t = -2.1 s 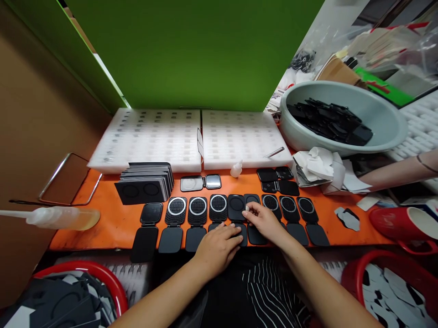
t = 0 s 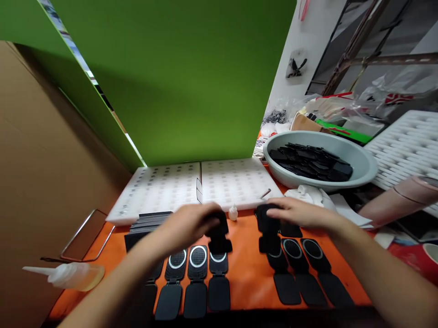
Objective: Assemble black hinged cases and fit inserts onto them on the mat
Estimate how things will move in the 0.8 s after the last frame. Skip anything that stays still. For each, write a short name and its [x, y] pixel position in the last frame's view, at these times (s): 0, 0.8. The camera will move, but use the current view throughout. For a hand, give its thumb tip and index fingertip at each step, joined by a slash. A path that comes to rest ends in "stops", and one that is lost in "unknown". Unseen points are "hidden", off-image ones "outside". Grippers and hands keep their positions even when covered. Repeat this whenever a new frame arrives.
black hinged case: [218, 232] [204, 153]
black hinged case: [268, 229] [211, 156]
left hand: [216, 218]/[221, 218] [200, 149]/[205, 146]
right hand: [265, 211]/[262, 212] [210, 153]/[209, 155]

